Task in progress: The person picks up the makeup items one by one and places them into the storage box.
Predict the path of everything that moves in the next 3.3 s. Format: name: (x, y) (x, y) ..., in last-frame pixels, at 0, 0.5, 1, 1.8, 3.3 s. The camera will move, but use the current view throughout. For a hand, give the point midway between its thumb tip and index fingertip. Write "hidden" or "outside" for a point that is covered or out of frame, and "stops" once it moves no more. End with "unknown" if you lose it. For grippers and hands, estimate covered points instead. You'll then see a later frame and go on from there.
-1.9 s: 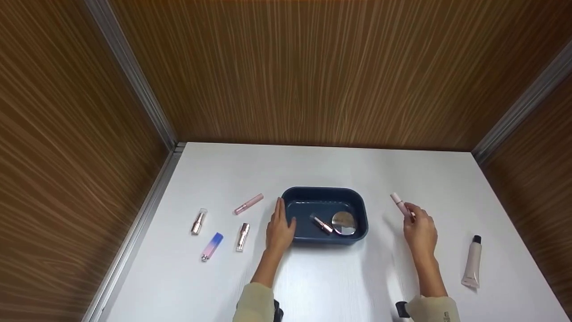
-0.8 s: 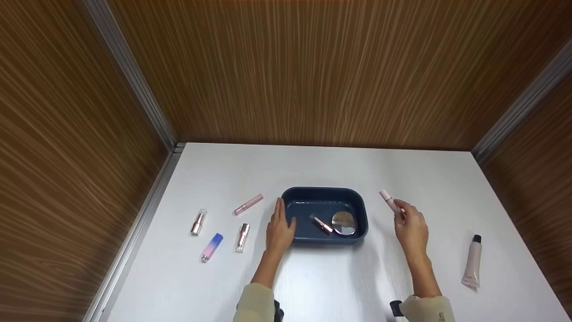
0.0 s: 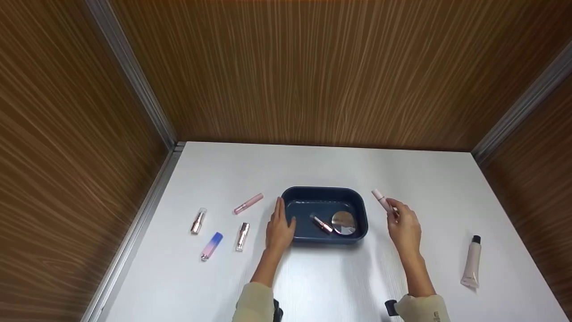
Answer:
pink lip gloss with pale cap: (384, 203) (378, 202) (372, 202) (357, 204) (336, 198)
right hand: (393, 204) (387, 204) (381, 204) (367, 205) (345, 199)

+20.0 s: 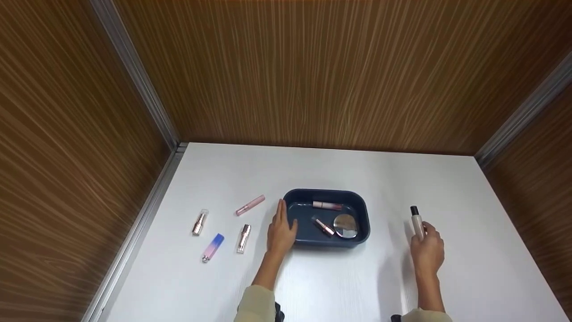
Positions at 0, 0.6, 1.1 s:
beige cosmetic tube with black cap: (419, 229) (414, 225) (407, 221)
right hand: (426, 228) (421, 223) (414, 220)

